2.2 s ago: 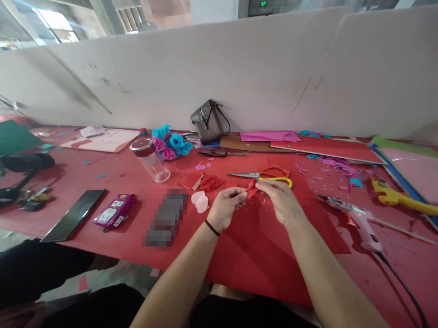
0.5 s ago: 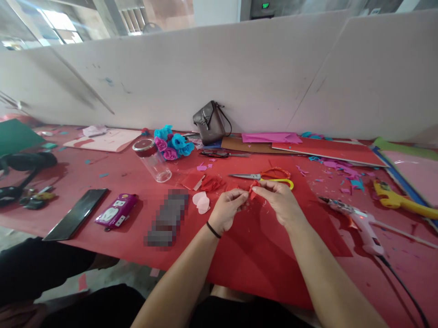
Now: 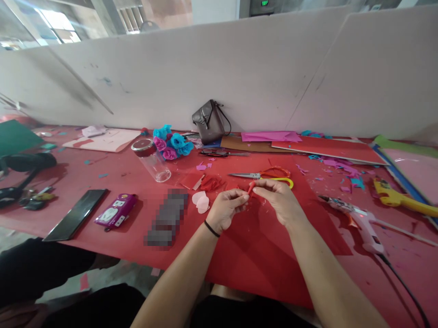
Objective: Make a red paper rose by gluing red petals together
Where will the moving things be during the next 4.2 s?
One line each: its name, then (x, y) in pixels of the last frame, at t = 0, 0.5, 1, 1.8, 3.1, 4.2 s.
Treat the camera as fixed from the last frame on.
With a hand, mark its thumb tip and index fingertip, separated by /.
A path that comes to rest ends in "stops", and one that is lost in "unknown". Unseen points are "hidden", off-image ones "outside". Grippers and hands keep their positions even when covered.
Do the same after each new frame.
thin stick with rolled red paper bud: (250, 188) (249, 188) (244, 187) (243, 191) (245, 189) (240, 186)
left hand: (252, 196)/(247, 198) (252, 196)/(248, 197) (248, 196)/(239, 194) (249, 199)/(240, 198) (249, 197)/(243, 195) (245, 194)/(238, 191)
right hand: (253, 189)/(251, 185) (253, 189)/(253, 181) (249, 196)/(246, 189) (239, 198)/(235, 197) stops

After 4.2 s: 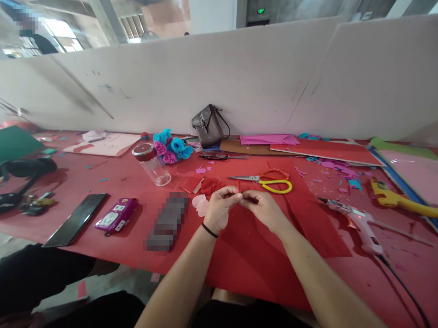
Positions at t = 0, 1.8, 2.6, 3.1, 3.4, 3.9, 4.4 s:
thin stick with rolled red paper bud: (240, 189) (205, 183) (215, 189) (225, 191) (236, 215) (244, 217) (217, 211)
left hand: (244, 196)/(238, 194) (211, 178)/(219, 183) (223, 187)/(229, 191) (243, 205)/(232, 192) (235, 219)/(240, 221) (239, 226)/(244, 227) (223, 214)/(229, 213)
right hand: (237, 200)/(234, 200) (275, 177)/(272, 175) outside unknown

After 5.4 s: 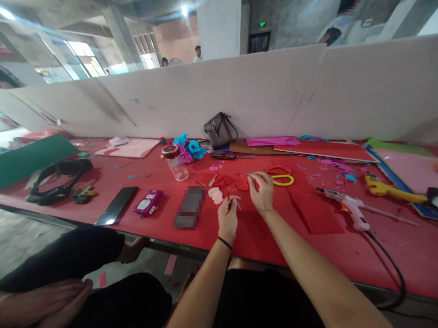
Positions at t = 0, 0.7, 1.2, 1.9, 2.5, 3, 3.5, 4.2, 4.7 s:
thin stick with rolled red paper bud: (229, 198) (239, 193) (237, 194) (237, 192) (243, 195) (254, 200) stops
red crepe paper petal: (250, 184) (255, 192) (259, 197) (255, 197) (251, 206) (258, 209) (259, 209) (262, 211) (262, 211)
pink hot glue gun: (350, 205) (350, 205) (350, 205) (350, 205) (350, 205) (351, 205) (320, 220) (294, 215) (297, 213)
left hand: (235, 198)/(239, 200) (259, 196)/(256, 199) (257, 196)/(252, 196) (255, 193)/(252, 195) (258, 199)/(258, 199) (260, 203)/(260, 203) (259, 203)/(259, 205) stops
right hand: (250, 177)/(247, 177) (262, 194)/(261, 191) (266, 191)/(262, 194) (257, 199)/(258, 200) (337, 203)/(335, 196) (344, 209)/(347, 211) (315, 222)/(311, 229) (290, 219)/(293, 229) (293, 217)/(297, 227)

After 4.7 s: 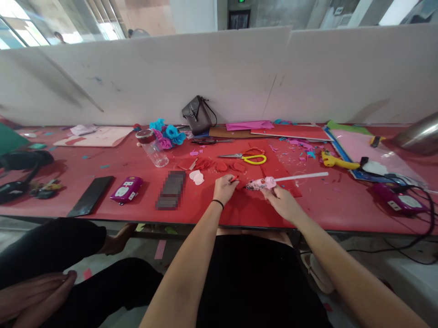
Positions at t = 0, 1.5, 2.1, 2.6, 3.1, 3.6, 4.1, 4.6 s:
thin stick with rolled red paper bud: (233, 179) (223, 180) (230, 170) (224, 160) (234, 160) stops
red crepe paper petal: (240, 189) (228, 182) (236, 173) (241, 162) (244, 161) (242, 161) stops
pink hot glue gun: (266, 185) (310, 170) stops
left hand: (238, 182)/(237, 185) (231, 181)/(231, 176) (235, 176)/(234, 167) (228, 161)/(231, 162) (235, 165)/(231, 169) (238, 167)/(234, 169) stops
right hand: (262, 188)/(266, 197) (311, 171)/(310, 175) (237, 178)/(238, 178) (245, 155)/(246, 157) (248, 155)/(250, 157) (244, 155)/(245, 158) (241, 157)/(242, 160) (241, 157)/(242, 160)

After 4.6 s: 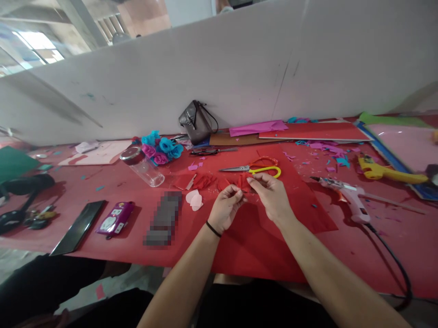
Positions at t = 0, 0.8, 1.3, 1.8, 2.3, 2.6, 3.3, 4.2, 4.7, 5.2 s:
left hand: (244, 192)/(238, 193) (245, 191)/(237, 191) (244, 191)/(237, 190) (244, 193)/(240, 191) (243, 189)/(240, 192) (242, 189)/(240, 193) (238, 189)/(236, 190) (236, 184)/(238, 188) (239, 185)/(238, 190) (240, 189)/(238, 192)
right hand: (247, 178)/(249, 180) (248, 182)/(248, 174) (245, 187)/(247, 176) stops

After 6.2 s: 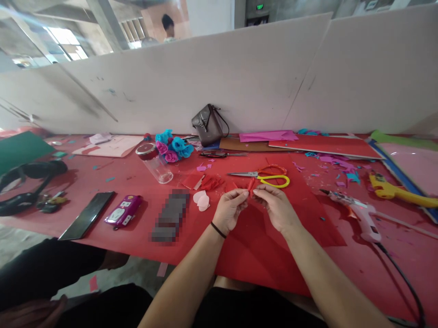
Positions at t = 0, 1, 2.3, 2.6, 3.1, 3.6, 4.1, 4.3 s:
thin stick with rolled red paper bud: (250, 186) (249, 186) (240, 186) (238, 185) (240, 192) (243, 190) (241, 184) (242, 184)
left hand: (250, 194)/(248, 195) (252, 195)/(247, 194) (244, 193)/(239, 196) (246, 194)/(244, 192) (247, 198)/(237, 200) (249, 199)/(243, 193) stops
right hand: (253, 190)/(255, 192) (252, 192)/(251, 192) (243, 201)/(239, 203) stops

